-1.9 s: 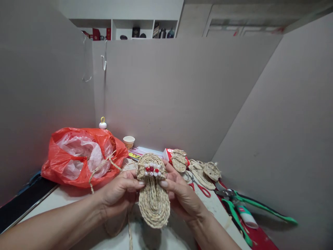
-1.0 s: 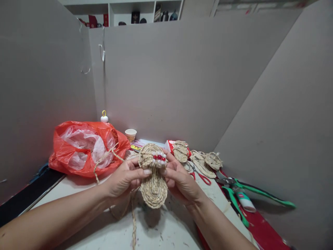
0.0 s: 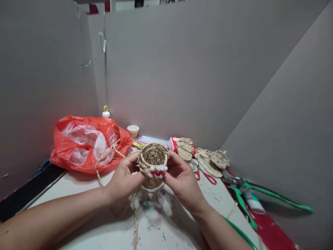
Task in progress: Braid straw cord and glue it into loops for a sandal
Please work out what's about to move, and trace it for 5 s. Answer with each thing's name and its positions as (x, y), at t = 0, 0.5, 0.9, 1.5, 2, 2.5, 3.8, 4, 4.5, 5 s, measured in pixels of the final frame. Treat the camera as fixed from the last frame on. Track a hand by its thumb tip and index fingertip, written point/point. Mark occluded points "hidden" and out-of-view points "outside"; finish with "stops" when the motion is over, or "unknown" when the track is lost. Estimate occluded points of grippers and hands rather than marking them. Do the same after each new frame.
straw sandal with red and white beads: (153, 167) (152, 168) (153, 171) (155, 172) (156, 176) (156, 175) (154, 172) (155, 173) (154, 172) (154, 167)
left hand: (157, 174)/(158, 156) (155, 177)/(158, 157) (156, 175)/(159, 162) (155, 177)/(159, 168) (157, 176)/(158, 174) (158, 174)/(162, 168) (157, 172)/(161, 166) (157, 174)/(161, 167) (156, 172)/(159, 164) (157, 173)/(158, 164)

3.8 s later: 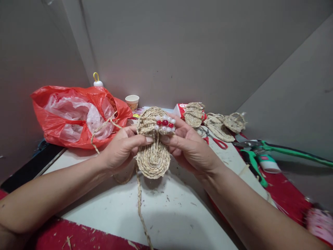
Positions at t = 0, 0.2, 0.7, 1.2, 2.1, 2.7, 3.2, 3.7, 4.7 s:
straw sandal with red and white beads: (153, 142) (155, 143) (153, 142) (154, 137) (157, 133) (157, 130) (158, 126) (153, 121) (156, 117)
left hand: (157, 141)/(162, 134) (158, 143)/(162, 135) (156, 141)/(160, 131) (157, 143)/(159, 132) (157, 140)/(155, 143) (154, 140)/(153, 140) (147, 131)/(152, 142) (146, 132)/(150, 133) (145, 135)/(152, 137)
right hand: (160, 138)/(157, 110) (159, 140)/(156, 110) (156, 139)/(155, 112) (155, 136)/(154, 122) (155, 136)/(156, 124) (155, 134)/(154, 125) (157, 132)/(156, 120) (153, 132)/(149, 127) (163, 123)/(163, 118)

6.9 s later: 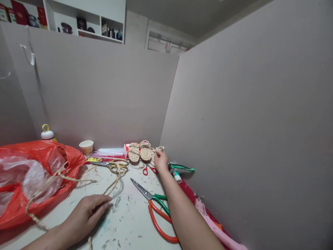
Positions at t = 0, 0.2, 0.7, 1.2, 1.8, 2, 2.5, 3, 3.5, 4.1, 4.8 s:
plain woven straw sandal: (160, 151) (160, 151) (163, 139) (144, 134) (156, 133) (154, 150) (157, 154) stops
braided straw cord: (91, 242) (91, 242) (91, 242) (91, 242) (91, 242) (91, 242) (91, 242) (91, 242) outside outside (115, 214)
left hand: (107, 206)/(113, 204) (106, 206)/(113, 203) (107, 207)/(113, 205) (107, 207)/(113, 209) (106, 207)/(113, 207) (106, 206)/(113, 206) (104, 208)/(113, 205) (97, 212)/(112, 204) (101, 208)/(110, 202) (113, 228)/(119, 228) (103, 215)/(108, 210)
right hand: (154, 150)/(156, 148) (157, 152)/(159, 150) (160, 146)/(161, 142) (140, 156)/(138, 147) (148, 152)/(149, 142) (149, 152)/(149, 149) (121, 154)/(122, 151) (97, 234)/(103, 243) outside outside (115, 218)/(117, 218)

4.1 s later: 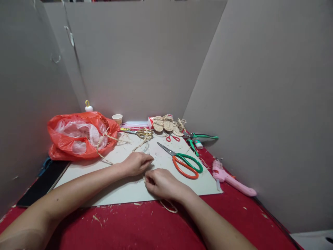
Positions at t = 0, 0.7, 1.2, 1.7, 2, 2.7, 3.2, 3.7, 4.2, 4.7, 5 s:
braided straw cord: (145, 178) (151, 157) (149, 160) (151, 160) (150, 158) (151, 149) (151, 154) (156, 153) (158, 152) (156, 158) (154, 161)
left hand: (151, 163)/(154, 165) (144, 155)/(146, 154) (143, 151)/(145, 152) (148, 158)/(149, 150) (150, 160)/(148, 159) (146, 158)/(148, 159) (143, 154)/(144, 156) (147, 154)/(147, 159) (148, 157)/(150, 154) (151, 157)/(156, 160) (156, 163)/(157, 165)
right hand: (150, 183)/(152, 185) (154, 157)/(153, 158) (155, 154)/(155, 156) (154, 157)/(150, 154) (154, 153)/(150, 151) (158, 150)/(155, 151) (159, 152)/(156, 151) (159, 151)/(157, 143) (159, 152)/(158, 146) (159, 151)/(157, 152) (155, 155)/(154, 162)

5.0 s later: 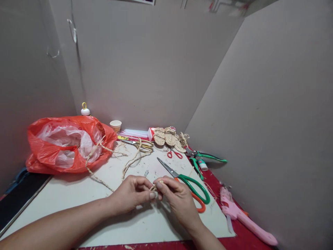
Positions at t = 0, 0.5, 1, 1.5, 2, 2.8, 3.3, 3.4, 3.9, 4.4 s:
braided straw cord: (153, 187) (157, 188) (158, 188) (156, 188) (157, 189) (157, 197) (152, 178) (155, 180) (149, 193) (152, 183)
left hand: (158, 196)/(158, 196) (159, 194)/(163, 197) (156, 187)/(159, 199) (158, 196)/(160, 195) (156, 192)/(155, 205) (160, 200)/(161, 210) (154, 185)/(153, 189) (154, 187)/(154, 191) (152, 182)/(153, 182) (151, 177)/(148, 177)
right hand: (156, 182)/(154, 191) (162, 177)/(161, 186) (163, 177)/(163, 188) (156, 184)/(158, 192) (156, 182)/(160, 190) (158, 180)/(157, 193) (152, 184)/(150, 183) (152, 184)/(151, 190) (148, 193)/(152, 203) (154, 184)/(152, 191)

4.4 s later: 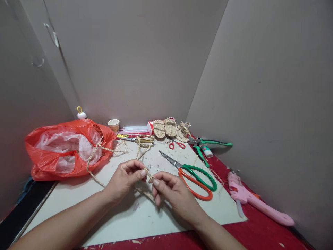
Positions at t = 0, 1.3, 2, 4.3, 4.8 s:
pink hot glue gun: (253, 200) (253, 200) (235, 191) hidden hidden
left hand: (148, 173)/(146, 173) (140, 163)/(139, 163) (139, 166)/(139, 166) (146, 170)/(145, 168) (147, 171)/(146, 169)
right hand: (152, 179)/(152, 186) (158, 174)/(153, 177) (258, 206)/(245, 198) unknown

